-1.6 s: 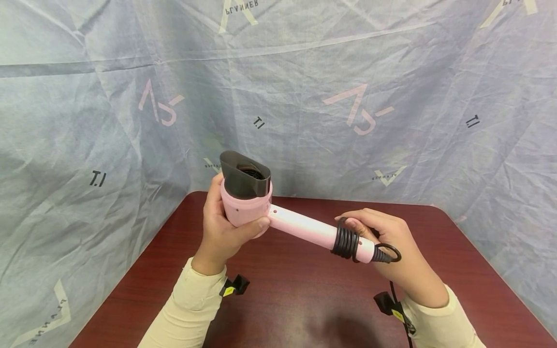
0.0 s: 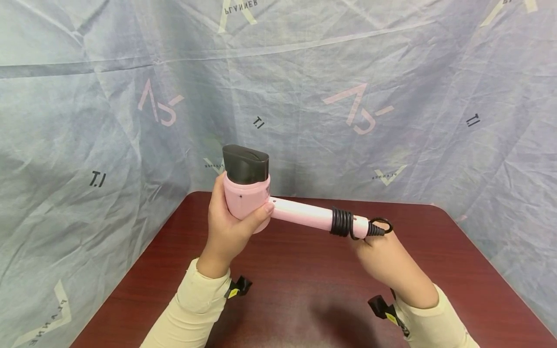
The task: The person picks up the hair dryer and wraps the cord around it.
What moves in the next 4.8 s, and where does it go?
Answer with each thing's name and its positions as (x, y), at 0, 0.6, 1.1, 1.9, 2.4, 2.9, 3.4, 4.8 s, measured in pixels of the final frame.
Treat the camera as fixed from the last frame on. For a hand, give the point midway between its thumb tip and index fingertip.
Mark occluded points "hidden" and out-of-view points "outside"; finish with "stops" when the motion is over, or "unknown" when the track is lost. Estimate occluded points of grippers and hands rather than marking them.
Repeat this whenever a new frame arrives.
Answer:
pink hair dryer with black cord: (278, 208) (276, 204) (273, 202) (272, 200) (270, 200) (272, 200) (275, 202) (286, 215)
right hand: (351, 238) (333, 232) (327, 238) (334, 253) (330, 254) (327, 252) (333, 248) (344, 244)

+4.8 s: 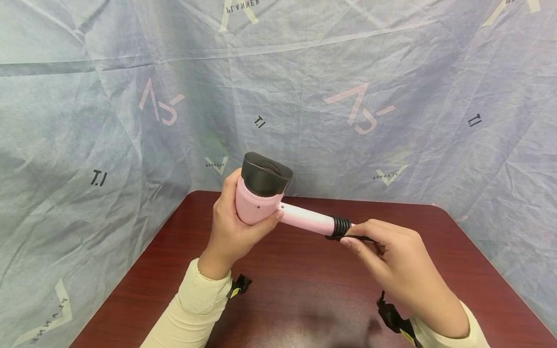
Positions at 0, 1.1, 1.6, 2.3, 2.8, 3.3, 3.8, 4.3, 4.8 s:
pink hair dryer with black cord: (287, 214) (288, 220) (288, 224) (288, 231) (287, 231) (284, 226) (282, 219) (278, 213) (273, 203)
left hand: (267, 192) (271, 196) (273, 200) (274, 204) (271, 204) (267, 200) (263, 193) (258, 189) (251, 183)
right hand: (345, 244) (371, 236) (372, 234) (373, 228) (364, 220) (353, 220) (343, 227) (340, 235) (328, 237)

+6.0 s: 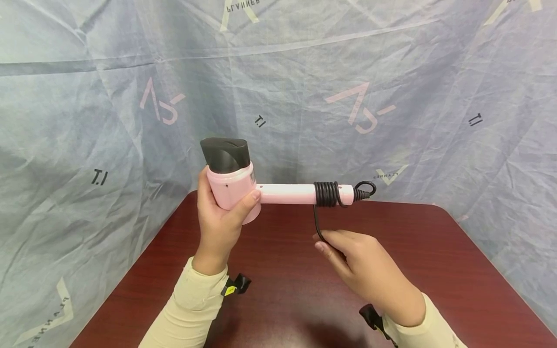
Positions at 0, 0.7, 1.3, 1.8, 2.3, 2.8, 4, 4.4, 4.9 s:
pink hair dryer with black cord: (265, 193) (268, 196) (270, 195) (281, 206) (287, 215) (291, 223) (288, 230) (287, 229) (283, 221)
left hand: (242, 177) (246, 178) (247, 178) (260, 185) (268, 192) (273, 198) (269, 202) (268, 202) (265, 194)
right hand: (316, 247) (324, 249) (330, 249) (338, 243) (346, 239) (350, 234) (350, 236) (345, 237) (336, 233)

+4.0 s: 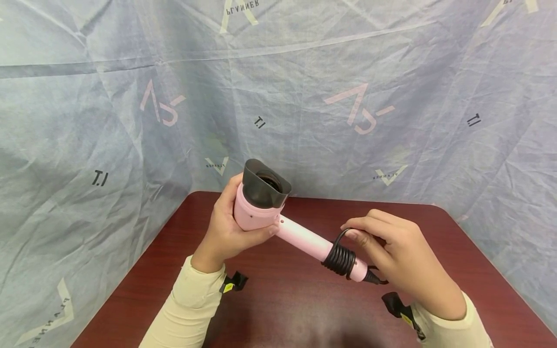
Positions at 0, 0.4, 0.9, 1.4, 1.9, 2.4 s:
pink hair dryer with black cord: (285, 229) (285, 228) (281, 220) (280, 212) (275, 204) (273, 198)
left hand: (268, 202) (266, 201) (263, 193) (260, 188) (254, 183) (250, 181)
right hand: (347, 235) (342, 236) (334, 232) unknown

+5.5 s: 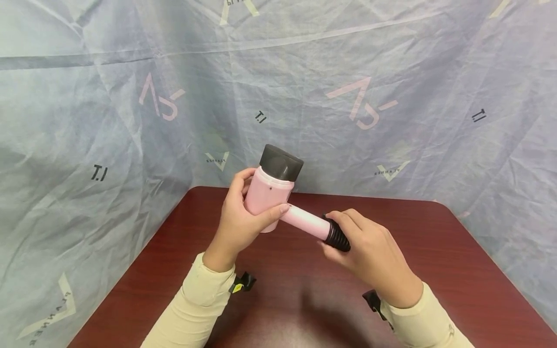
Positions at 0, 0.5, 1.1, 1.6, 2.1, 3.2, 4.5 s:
pink hair dryer with black cord: (291, 214) (312, 198) (358, 193) (397, 204) (412, 212) (413, 220) (413, 220)
right hand: (329, 230) (347, 223) (378, 222) (411, 230) (423, 236) (427, 241) (436, 232)

